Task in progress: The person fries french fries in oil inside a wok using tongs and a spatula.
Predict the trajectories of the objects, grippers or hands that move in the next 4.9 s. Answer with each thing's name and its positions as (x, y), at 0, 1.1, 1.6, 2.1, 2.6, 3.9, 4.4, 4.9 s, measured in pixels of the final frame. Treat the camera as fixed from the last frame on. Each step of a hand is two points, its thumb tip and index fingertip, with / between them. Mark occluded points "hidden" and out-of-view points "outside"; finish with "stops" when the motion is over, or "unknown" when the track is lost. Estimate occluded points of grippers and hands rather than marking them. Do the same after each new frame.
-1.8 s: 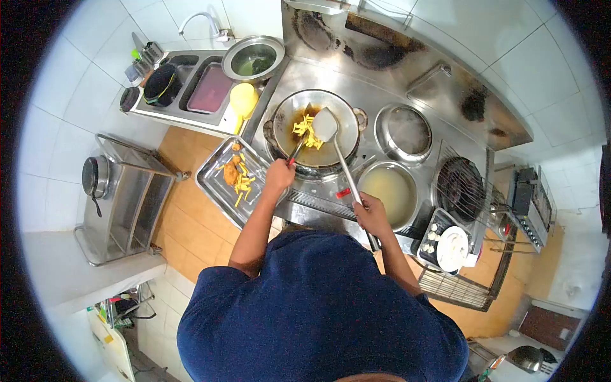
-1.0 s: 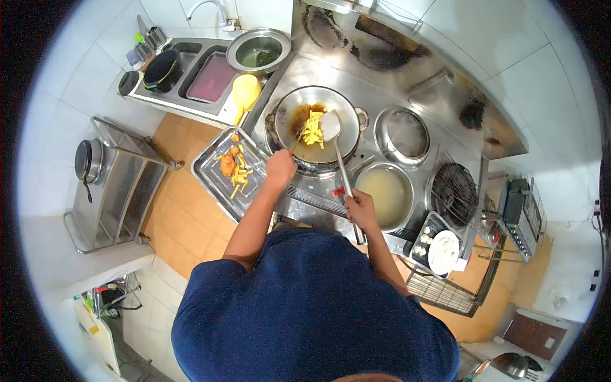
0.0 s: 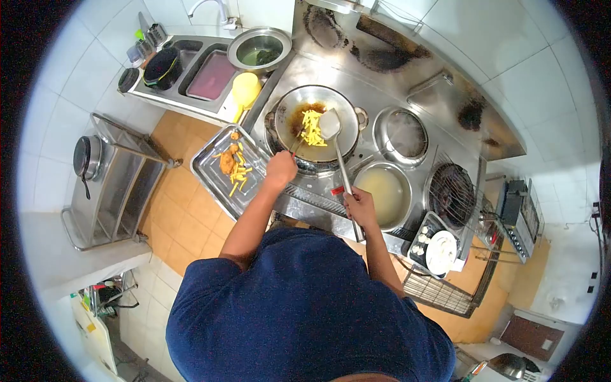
long-handled metal spatula: (344, 168) (356, 166) (365, 170) (355, 165) (341, 159) (344, 167) (357, 168) (343, 165)
left hand: (293, 160)/(287, 163) (298, 156)/(288, 154) (297, 161)/(285, 163) (295, 151)/(294, 164) (285, 152)/(290, 160) (293, 149)/(299, 162) (293, 146)/(297, 158) (296, 147)/(302, 159)
right hand: (345, 194)/(343, 196) (360, 203)/(364, 193) (367, 200)/(368, 197) (360, 199)/(359, 193) (349, 192)/(351, 172) (349, 200)/(345, 195) (354, 194)/(353, 187) (346, 197)/(343, 197)

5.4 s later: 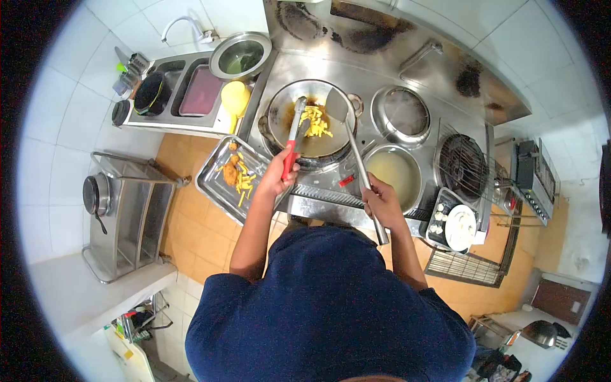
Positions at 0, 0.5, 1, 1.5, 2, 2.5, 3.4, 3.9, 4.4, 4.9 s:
long-handled metal spatula: (357, 156) (357, 148) (354, 145) (359, 137) (356, 143) (350, 151) (353, 150) (356, 152) (359, 161) (356, 157)
left hand: (288, 145)/(298, 157) (294, 147)/(302, 157) (297, 147)/(300, 160) (296, 149)/(298, 162) (297, 151)/(301, 159) (296, 153)/(300, 161) (298, 157)/(292, 153) (297, 155)/(292, 151) (293, 157)/(288, 154) (297, 160)/(290, 161)
right hand: (364, 192)/(361, 173) (368, 190)/(368, 166) (366, 185)/(368, 163) (374, 188)/(377, 163) (371, 191)/(374, 165) (362, 189)/(364, 167) (365, 189)/(365, 166) (367, 193)/(367, 170) (362, 188)/(361, 171) (361, 180)/(365, 187)

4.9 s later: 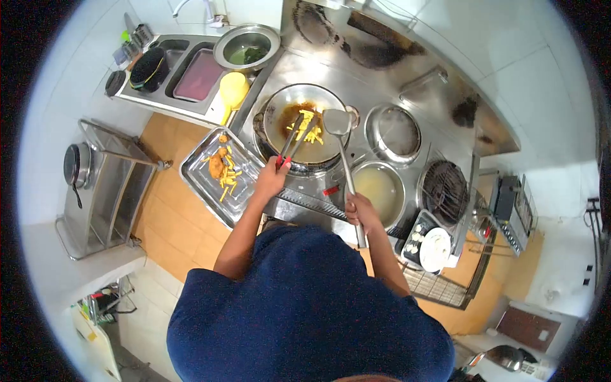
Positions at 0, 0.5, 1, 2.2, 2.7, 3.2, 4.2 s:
metal tongs with red grips: (293, 143) (294, 148) (298, 144) (298, 148) (294, 150) (297, 152) (280, 148)
long-handled metal spatula: (347, 170) (346, 156) (351, 157) (340, 173) (335, 171) (342, 167) (354, 163)
left hand: (288, 164)/(280, 163) (287, 162)/(288, 171) (290, 159)/(290, 168) (286, 165)/(290, 171) (283, 166)/(287, 171) (287, 168)/(290, 173) (277, 165)/(269, 166)
right hand: (348, 193)/(352, 201) (348, 197)/(354, 203) (351, 197)/(357, 201) (344, 205)/(348, 213) (341, 202)/(342, 207) (348, 198)/(347, 205) (353, 187)/(359, 193)

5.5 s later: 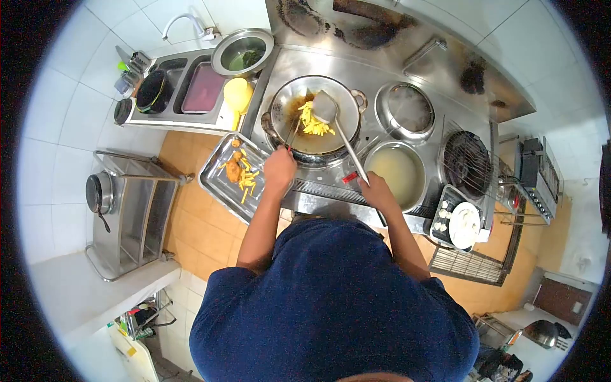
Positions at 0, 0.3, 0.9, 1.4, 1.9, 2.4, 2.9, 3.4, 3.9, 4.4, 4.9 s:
long-handled metal spatula: (350, 151) (353, 150) (350, 152) (368, 154) (368, 150) (350, 151) (370, 145) (349, 155) (355, 156) (356, 157) (350, 155)
right hand: (360, 179)/(366, 181) (362, 178)/(368, 178) (361, 185)/(367, 185) (375, 186)/(381, 187) (375, 182)/(381, 184) (358, 180)/(363, 183) (374, 177)/(382, 177) (357, 183)/(361, 190) (367, 190)/(375, 189) (358, 181)/(362, 183) (359, 184)/(364, 184)

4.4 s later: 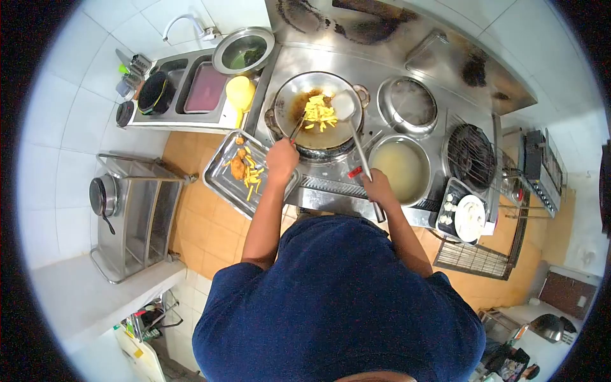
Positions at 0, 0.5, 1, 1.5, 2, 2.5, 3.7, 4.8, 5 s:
long-handled metal spatula: (361, 151) (354, 149) (358, 148) (353, 144) (364, 149) (354, 148) (362, 146) (350, 140) (365, 149)
right hand: (363, 174)/(367, 177) (365, 178)/(369, 178) (361, 171)/(366, 178) (367, 178)/(371, 177) (366, 174)/(369, 176) (364, 178)/(368, 177) (373, 180)/(378, 178) (373, 171)/(370, 154) (390, 182)/(387, 164)

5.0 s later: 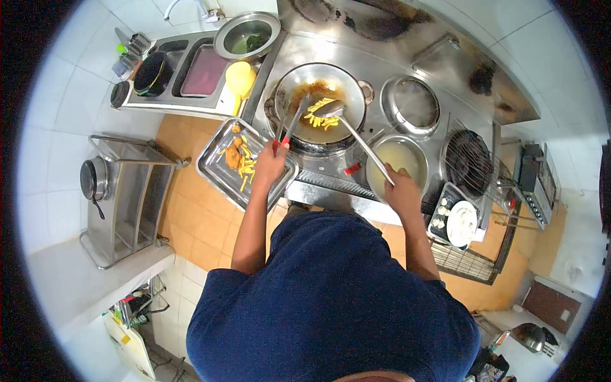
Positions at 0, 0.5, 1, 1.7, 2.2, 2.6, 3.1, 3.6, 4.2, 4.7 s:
metal tongs with red grips: (288, 129) (291, 125) (298, 133) (297, 136) (299, 129) (296, 121) (307, 125) (299, 127) stops
long-handled metal spatula: (367, 149) (370, 150) (366, 141) (380, 139) (367, 129) (363, 133) (349, 142) (345, 144) (343, 132) (350, 125)
left hand: (287, 145)/(278, 146) (288, 142)/(281, 149) (291, 144)/(297, 155) (293, 150)/(303, 157) (292, 144)/(301, 154) (289, 135)/(299, 145) (304, 144)/(310, 145) (298, 148)/(309, 145) (298, 150)/(308, 147) (304, 148)/(307, 149)
right hand: (389, 184)/(387, 166) (387, 187)/(389, 171) (375, 179)/(377, 178) (404, 173)/(404, 159) (377, 168)/(383, 168) (365, 169)/(367, 172) (353, 172)/(353, 175) (359, 168)/(349, 175) (356, 167)/(361, 184) (368, 168)/(379, 174)

